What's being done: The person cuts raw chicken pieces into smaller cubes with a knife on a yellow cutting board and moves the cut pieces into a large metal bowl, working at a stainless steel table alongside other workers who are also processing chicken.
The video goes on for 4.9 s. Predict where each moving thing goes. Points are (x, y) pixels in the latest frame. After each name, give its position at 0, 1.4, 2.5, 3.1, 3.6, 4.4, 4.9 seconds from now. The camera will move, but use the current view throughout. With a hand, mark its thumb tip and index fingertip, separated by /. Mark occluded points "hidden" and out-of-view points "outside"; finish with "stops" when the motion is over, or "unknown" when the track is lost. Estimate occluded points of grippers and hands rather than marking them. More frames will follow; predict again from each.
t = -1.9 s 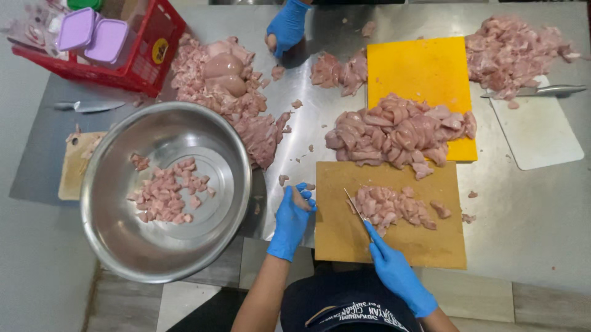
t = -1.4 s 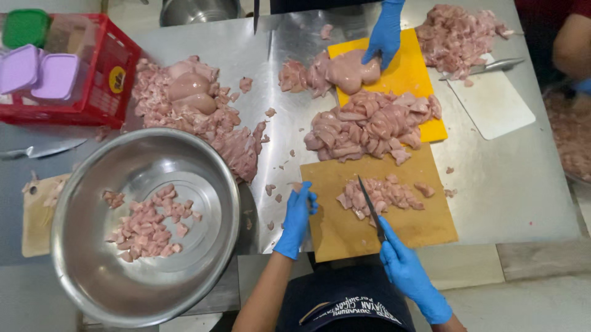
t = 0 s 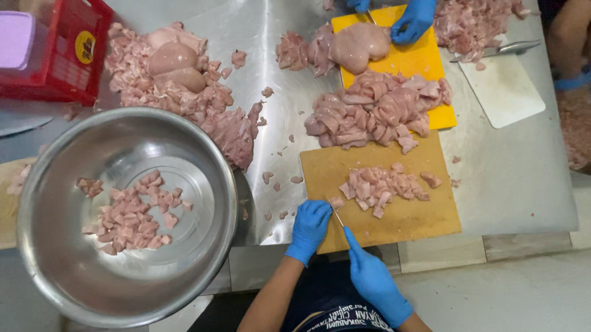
red-handled kitchen knife: (345, 230) (345, 226) (408, 224) (429, 213) (335, 217) (360, 225) (357, 231)
raw chicken strip: hidden hidden hidden hidden (303, 157) (327, 209) (328, 217)
left hand: (331, 212)/(329, 205) (331, 210)/(328, 204) (361, 181)/(363, 170) (389, 115)/(384, 112) (291, 155)/(297, 138) (329, 215)/(325, 201) (331, 234)/(324, 215)
right hand: (350, 252)/(348, 226) (351, 252)/(348, 225) (413, 252)/(414, 226) (436, 239)/(433, 216) (353, 230)/(337, 212) (371, 251)/(366, 225) (365, 258)/(361, 231)

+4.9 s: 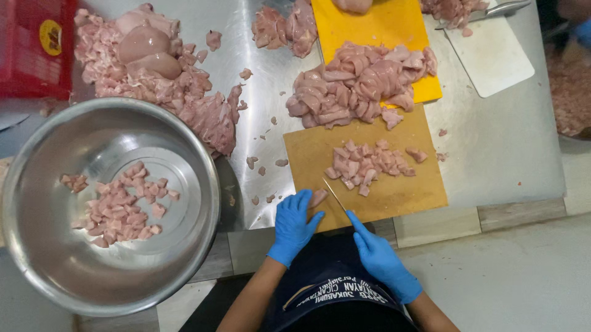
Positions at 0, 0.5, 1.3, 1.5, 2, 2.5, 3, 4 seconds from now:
red-handled kitchen knife: (345, 210) (349, 205) (340, 206) (342, 208) (336, 203) (349, 207) (335, 211) (330, 216)
raw chicken strip: (317, 198) (330, 182) (327, 183) (328, 185) (330, 189) (321, 189) (322, 188) (315, 194)
left hand: (321, 214)/(313, 197) (330, 194)/(326, 178) (325, 196)/(322, 187) (327, 195)/(324, 188) (328, 199)/(326, 192) (325, 199)/(316, 186) (322, 199)/(320, 190) (311, 204)/(306, 196)
right hand: (354, 236)/(350, 210) (358, 231)/(355, 205) (348, 231)/(344, 205) (350, 234)/(346, 207) (346, 231)/(342, 206) (356, 234)/(355, 209) (343, 238)/(339, 212) (338, 245)/(334, 220)

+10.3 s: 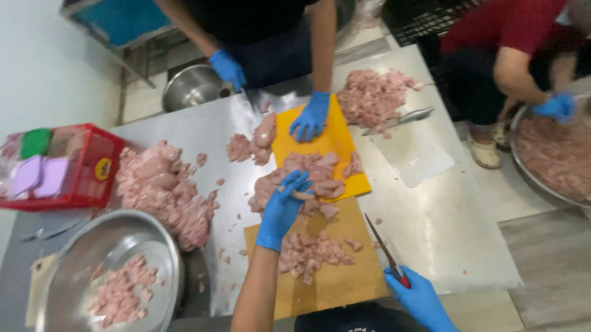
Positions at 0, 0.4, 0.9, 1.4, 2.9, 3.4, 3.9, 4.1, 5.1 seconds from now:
red-handled kitchen knife: (389, 257) (309, 279) (308, 265) (309, 285) (288, 292) (286, 290) (297, 293) (307, 277) (374, 268)
raw chicken strip: (297, 194) (231, 256) (287, 264) (297, 269) (285, 271) (287, 270) (285, 268) hidden hidden
left hand: (291, 182)/(301, 167) (213, 250)/(230, 231) (289, 270)/(286, 257) (296, 277)/(296, 262) (283, 281)/(278, 273) (285, 280)/(284, 276) (282, 277)/(282, 273) (281, 272)/(279, 270) (309, 210)/(312, 196)
right hand: (388, 276)/(389, 273) (317, 292)/(313, 274) (317, 287)/(308, 263) (312, 314)/(312, 287) (299, 323)/(291, 295) (298, 321)/(287, 295) (310, 321)/(301, 294) (315, 303)/(311, 275) (384, 297)/(380, 271)

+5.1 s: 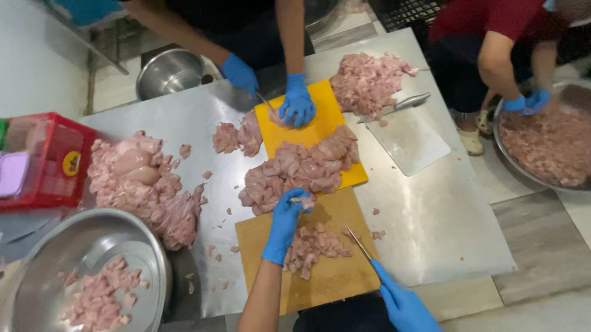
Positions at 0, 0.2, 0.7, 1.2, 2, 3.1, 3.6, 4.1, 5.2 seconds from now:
red-handled kitchen knife: (369, 258) (331, 256) (294, 276) (305, 275) (311, 278) (297, 287) (299, 272) (301, 257) (337, 270)
small raw chicken piece: (305, 201) (265, 223) (252, 275) (264, 266) hidden (276, 266) (274, 262) (272, 259) hidden
left hand: (303, 202)/(305, 187) (263, 234)/(259, 205) (249, 265)/(247, 255) (258, 280)/(252, 264) (286, 267)/(281, 258) (273, 269)/(273, 265) (222, 286)/(224, 284) (275, 265)/(272, 263) (303, 258)/(283, 237)
right hand: (380, 287)/(376, 261) (350, 284)/(339, 257) (309, 294)/(297, 270) (315, 302)/(310, 275) (316, 307)/(317, 280) (311, 314)/(301, 286) unknown

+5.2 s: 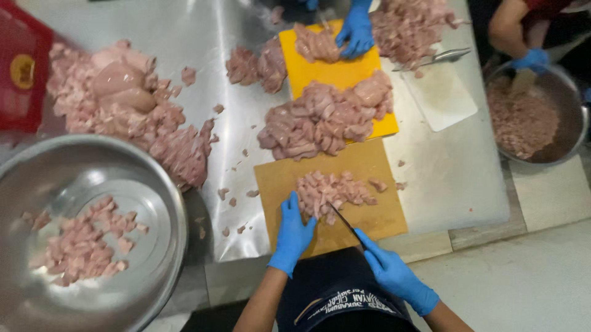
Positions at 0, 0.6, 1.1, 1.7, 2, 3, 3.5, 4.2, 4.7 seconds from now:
red-handled kitchen knife: (351, 229) (387, 227) (401, 215) (328, 212) (331, 216) (301, 234) (320, 221) (320, 235) (312, 234)
thick raw chicken chunk: hidden hidden (372, 96) (254, 178) (269, 219) (279, 234) (266, 240) (285, 213) (268, 183)
left hand: (314, 215)/(292, 192) (378, 107)/(384, 99) (373, 98)/(374, 88) (251, 171)/(259, 163) (271, 219)/(265, 214) (275, 246)/(274, 233) (257, 227)/(273, 227) (290, 220)/(279, 206) (281, 178)/(272, 174)
right hand: (367, 254)/(360, 229) (395, 248)/(389, 224) (406, 238)/(403, 213) (349, 237)/(338, 212) (345, 243)/(338, 219) (319, 252)/(302, 231) (332, 246)/(325, 221) (329, 260)/(326, 235) (322, 259)/(318, 232)

